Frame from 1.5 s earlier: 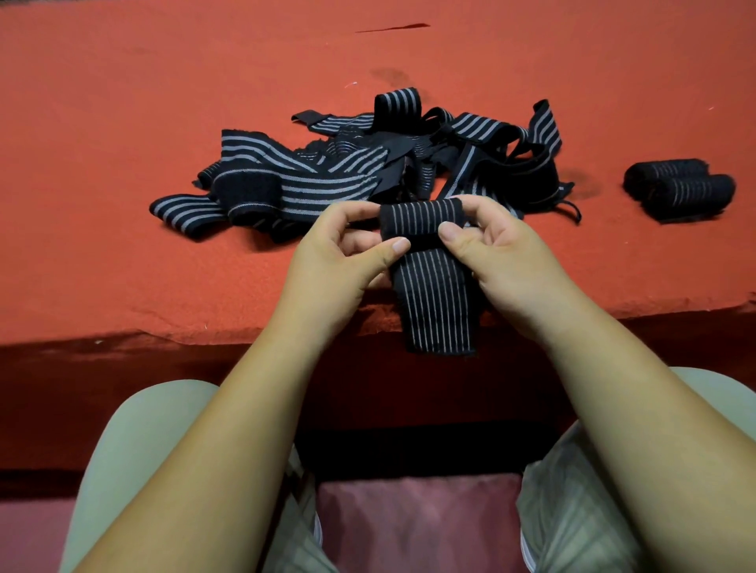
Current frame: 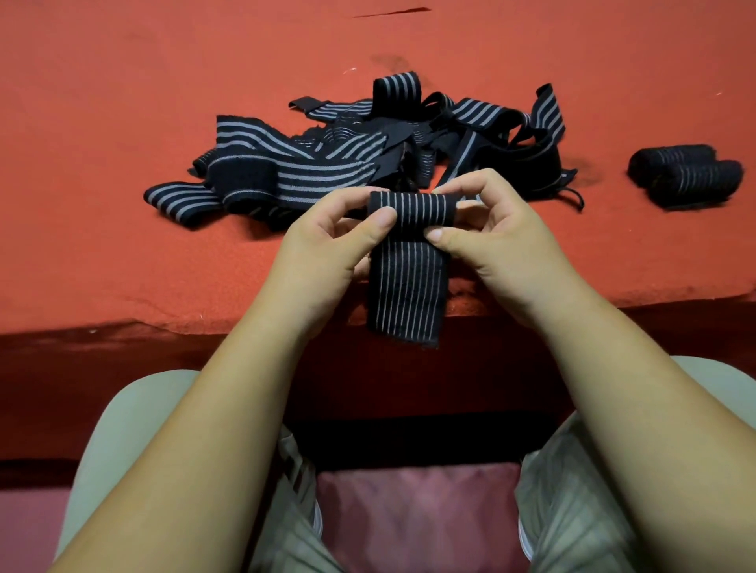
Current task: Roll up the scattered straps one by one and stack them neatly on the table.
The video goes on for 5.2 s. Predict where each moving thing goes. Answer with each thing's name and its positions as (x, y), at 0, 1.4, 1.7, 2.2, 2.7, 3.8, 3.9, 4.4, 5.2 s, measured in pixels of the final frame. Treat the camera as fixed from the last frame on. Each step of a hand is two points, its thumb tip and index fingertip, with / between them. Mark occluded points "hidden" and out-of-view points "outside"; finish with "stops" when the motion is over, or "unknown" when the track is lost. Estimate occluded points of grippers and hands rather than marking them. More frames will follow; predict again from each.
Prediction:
black pinstriped strap: (412, 213) (414, 211) (411, 208) (418, 216) (478, 210) (661, 213) (664, 215) (670, 213) (701, 216)
left hand: (386, 220)/(388, 204) (389, 232)/(387, 207) (390, 231)/(384, 209) (396, 236)/(389, 210) (471, 221)/(469, 202) (677, 205)/(662, 204) (679, 205)/(664, 204) (685, 196)/(683, 209) (409, 185)/(425, 180)
right hand: (431, 238)/(437, 202) (439, 210)/(434, 190) (441, 207)/(436, 198) (450, 227)/(444, 204) (533, 207)/(525, 180) outside/(734, 194) outside/(734, 195) outside (528, 153)/(507, 147)

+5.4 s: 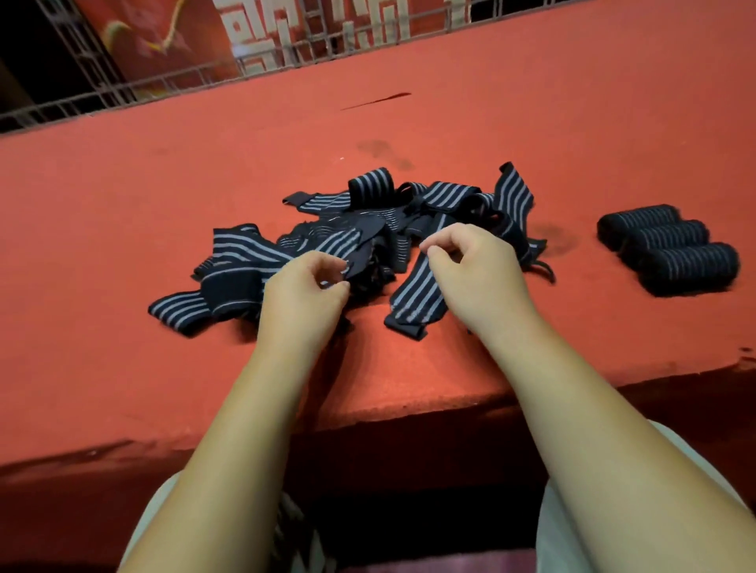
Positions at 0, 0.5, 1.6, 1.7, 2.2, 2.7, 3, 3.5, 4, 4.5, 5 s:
black pinstriped strap: hidden hidden (385, 193) (371, 188) (337, 208) (395, 169) (375, 201) (393, 284) (403, 326) (416, 323) (439, 341)
black strap with wide grey stripes: (260, 269) (254, 268) (273, 267) (272, 264) (239, 269) (228, 275) (238, 276) (274, 300) stops
left hand: (342, 284)/(346, 268) (337, 281)/(334, 263) (315, 309)/(330, 291) (312, 306)/(332, 288) (330, 239)/(325, 229) (307, 239)/(306, 247) (325, 228)/(342, 254) (377, 307)/(385, 304) (396, 368)/(409, 322) (389, 307)/(405, 322) (423, 365)/(433, 352)
right hand: (439, 251)/(422, 249) (399, 268)/(384, 267) (412, 233)/(402, 188) (404, 233)/(388, 188) (383, 243)/(361, 221) (446, 210)/(423, 181) (445, 223)/(415, 205) (478, 291)/(452, 305) (428, 297)/(432, 299) (438, 321)/(435, 324) (453, 287)/(452, 307)

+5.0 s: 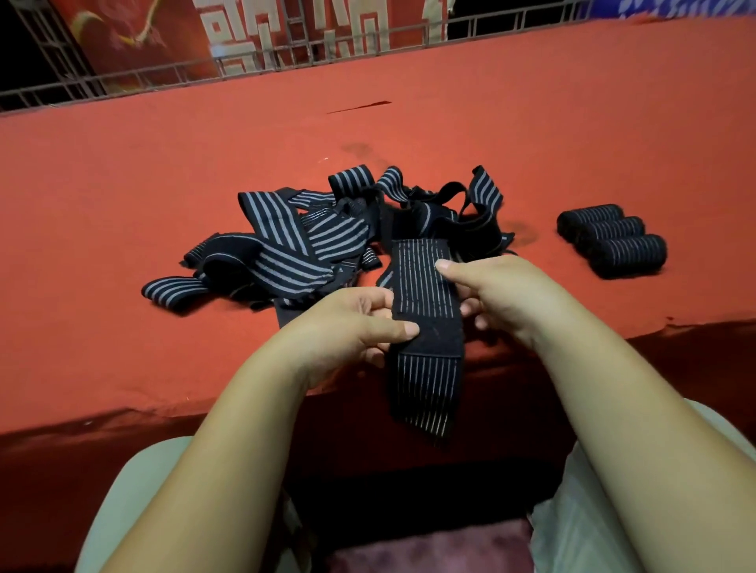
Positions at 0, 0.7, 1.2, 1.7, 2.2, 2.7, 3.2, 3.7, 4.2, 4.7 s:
black pinstriped strap: (425, 313) (411, 357) (403, 311) (423, 344) (432, 343) (415, 362) (407, 344) (430, 330) (433, 320) (446, 355)
black strap with wide grey stripes: (289, 271) (289, 271) (289, 271) (271, 265) (280, 269) (280, 269) (261, 267) (239, 263) (272, 273) (272, 273)
left hand: (412, 332)/(421, 321) (379, 284)/(393, 294) (381, 295)/(395, 294) (365, 253)/(353, 252) (404, 300)/(404, 300) (383, 323)/(403, 309) (344, 286)/(350, 261) (319, 283)/(336, 279) (410, 290)/(420, 306) (385, 315)/(399, 299)
right hand: (438, 266)/(437, 285) (400, 310)/(388, 301) (410, 279)/(409, 292) (419, 304)/(420, 308) (434, 305)/(434, 305) (410, 323)/(400, 325) (411, 307)/(407, 307) (438, 293)/(445, 298) (450, 289)/(444, 293) (451, 321)/(460, 327)

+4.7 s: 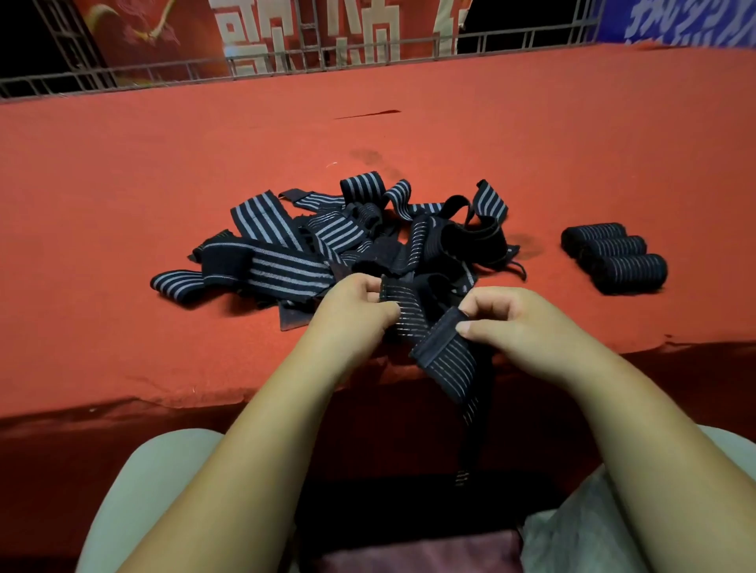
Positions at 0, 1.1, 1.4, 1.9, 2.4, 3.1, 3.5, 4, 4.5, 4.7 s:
black pinstriped strap: (451, 360) (487, 300) (516, 309) (510, 316) (469, 269) (388, 184) (389, 169) (386, 200) (391, 223) (389, 218)
black strap with wide grey stripes: (283, 271) (283, 271) (272, 247) (135, 287) stops
left hand: (394, 319)/(407, 304) (399, 257)/(393, 250) (329, 216)/(333, 218) (382, 213)/(384, 216) (390, 151)/(428, 178) outside outside outside outside (303, 9)/(323, 1)
right hand: (458, 328)/(466, 334) (508, 273)/(509, 281) (535, 268)/(539, 279) (526, 266)/(519, 269) (511, 193)/(497, 188) outside outside (484, 12)/(457, 44) (469, 28)/(446, 83) (459, 29)/(438, 58)

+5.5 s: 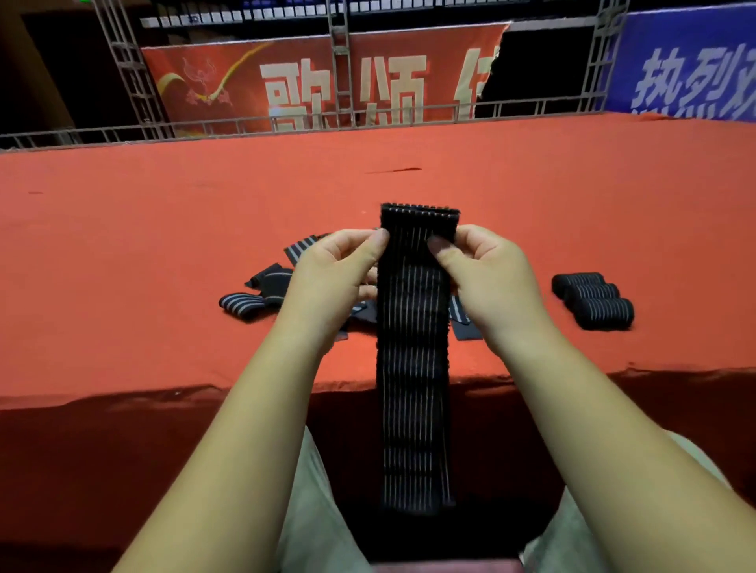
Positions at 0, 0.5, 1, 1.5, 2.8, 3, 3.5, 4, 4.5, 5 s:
black pinstriped strap: (415, 305) (427, 303) (433, 312) (445, 321) (415, 320) (412, 321) (412, 315) (412, 323) (415, 322) (416, 317)
left hand: (382, 238)/(389, 247) (392, 354)/(385, 349) (408, 365)/(394, 365) (416, 387)/(414, 375) (390, 295)/(386, 302) (391, 278)/(390, 273) (395, 275)/(401, 274) (398, 294)/(399, 283) (400, 294)/(403, 288) (406, 297)/(404, 281)
right hand: (435, 240)/(426, 242) (455, 261)/(447, 263) (453, 267)/(449, 283) (469, 274)/(464, 289) (429, 283)/(422, 292) (421, 286)/(420, 299) (424, 286)/(419, 277) (422, 294)/(418, 288) (427, 301)/(427, 290) (427, 296)/(424, 290)

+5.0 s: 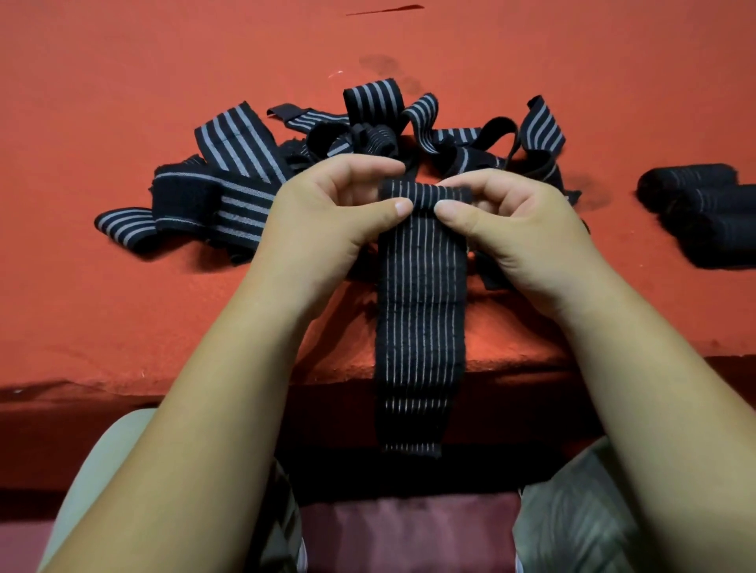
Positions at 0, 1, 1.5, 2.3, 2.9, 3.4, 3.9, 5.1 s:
black pinstriped strap: (423, 248) (417, 246) (418, 246) (417, 235) (421, 225) (418, 214) (425, 212) (421, 202)
left hand: (403, 211)/(400, 179) (391, 205)/(386, 185) (387, 207)/(394, 189) (385, 215)/(382, 195) (385, 196)/(387, 186) (383, 207)/(385, 181) (400, 195)/(406, 178) (384, 195)/(384, 184)
right hand: (444, 209)/(439, 196) (440, 209)/(432, 199) (444, 197)/(427, 199) (439, 218)/(432, 190) (446, 197)/(433, 177) (440, 195)/(433, 164) (450, 218)/(445, 173) (450, 211)/(444, 173)

